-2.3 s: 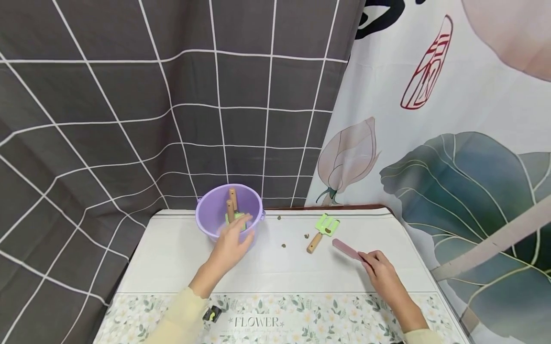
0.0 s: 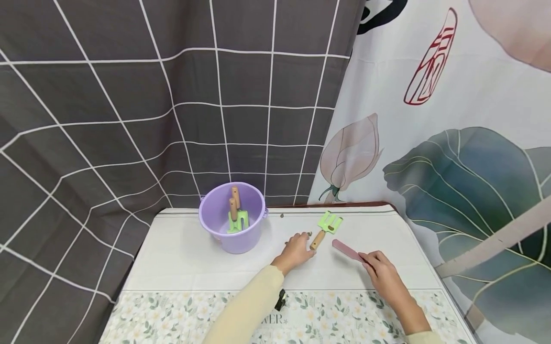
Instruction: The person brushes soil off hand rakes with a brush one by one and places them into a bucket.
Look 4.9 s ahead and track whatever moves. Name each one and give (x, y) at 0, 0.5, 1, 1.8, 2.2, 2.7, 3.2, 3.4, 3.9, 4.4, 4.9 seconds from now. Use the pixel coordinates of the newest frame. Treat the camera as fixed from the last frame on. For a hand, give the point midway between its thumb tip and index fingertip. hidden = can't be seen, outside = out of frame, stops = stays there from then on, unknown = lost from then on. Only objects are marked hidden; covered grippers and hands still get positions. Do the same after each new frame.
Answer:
green hand rake with wooden handle: (325, 229) (325, 229) (326, 229) (327, 229) (328, 231) (329, 234) (324, 236) (321, 237) (312, 239) (310, 240) (306, 243)
pink brush: (351, 253) (352, 256) (353, 257) (356, 258) (354, 257) (354, 259) (351, 257) (347, 255) (337, 254) (332, 253) (329, 257)
left hand: (316, 246) (320, 243) (318, 242) (325, 246) (323, 243) (324, 251) (318, 255) (317, 255) (310, 259) (308, 259) (305, 266)
right hand: (366, 259) (367, 262) (369, 263) (370, 264) (368, 264) (367, 264) (363, 262) (360, 261) (349, 259) (343, 258) (339, 262)

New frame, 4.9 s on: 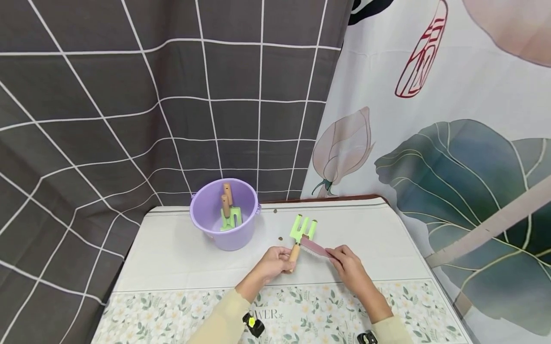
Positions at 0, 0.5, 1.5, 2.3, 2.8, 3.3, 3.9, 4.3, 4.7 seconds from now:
pink brush: (323, 251) (322, 255) (321, 254) (318, 245) stops
right hand: (333, 256) (332, 259) (331, 257) (328, 247) stops

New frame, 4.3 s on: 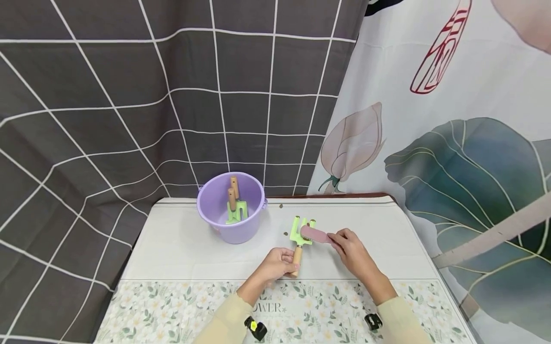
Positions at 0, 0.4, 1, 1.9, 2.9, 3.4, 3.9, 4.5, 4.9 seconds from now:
pink brush: (324, 237) (323, 238) (325, 232) (319, 238) (325, 229) (323, 236) (323, 236) (325, 225) (328, 220)
right hand: (333, 240) (333, 241) (334, 236) (329, 240) (334, 232) (333, 239) (332, 238) (335, 227) (338, 223)

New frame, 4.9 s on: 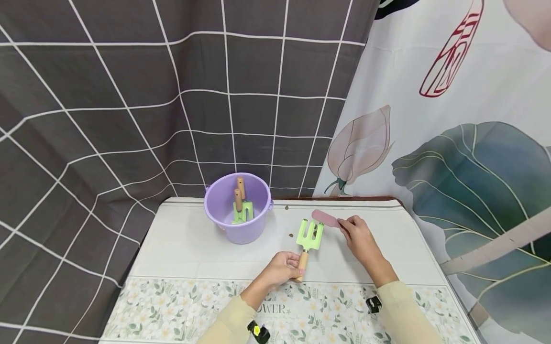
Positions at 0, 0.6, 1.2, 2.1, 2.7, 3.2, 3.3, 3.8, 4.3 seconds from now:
pink brush: (334, 223) (330, 235) (334, 225) (320, 239) (325, 227) (329, 222) (327, 224) (318, 242) (324, 231)
right hand: (344, 225) (340, 237) (345, 228) (329, 241) (334, 231) (338, 225) (337, 227) (328, 244) (333, 233)

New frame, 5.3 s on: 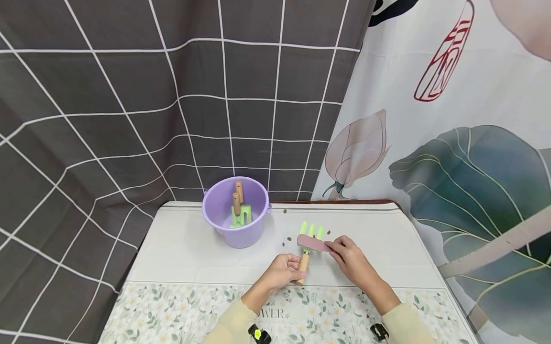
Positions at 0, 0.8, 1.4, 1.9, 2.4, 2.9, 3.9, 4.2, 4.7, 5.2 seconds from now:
pink brush: (321, 246) (335, 233) (342, 231) (335, 234) (337, 232) (336, 233) (324, 246) (329, 243) (333, 238) (328, 239)
right hand: (332, 249) (345, 236) (353, 235) (346, 238) (347, 237) (346, 237) (334, 249) (338, 246) (344, 241) (338, 242)

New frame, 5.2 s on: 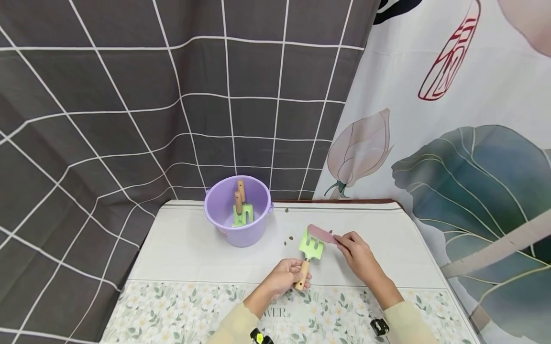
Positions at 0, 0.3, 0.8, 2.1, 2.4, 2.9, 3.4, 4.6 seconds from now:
green hand rake with wooden handle: (309, 254) (309, 254) (311, 257) (295, 232) (279, 219) (251, 208) (238, 199) (236, 213)
pink brush: (331, 239) (321, 247) (328, 236) (345, 242) (345, 241) (348, 242) (349, 246) (350, 247)
left hand: (310, 270) (310, 270) (311, 273) (291, 248) (274, 236) (243, 222) (221, 212) (230, 196)
right hand: (341, 242) (330, 250) (337, 240) (357, 248) (357, 247) (360, 248) (361, 252) (362, 254)

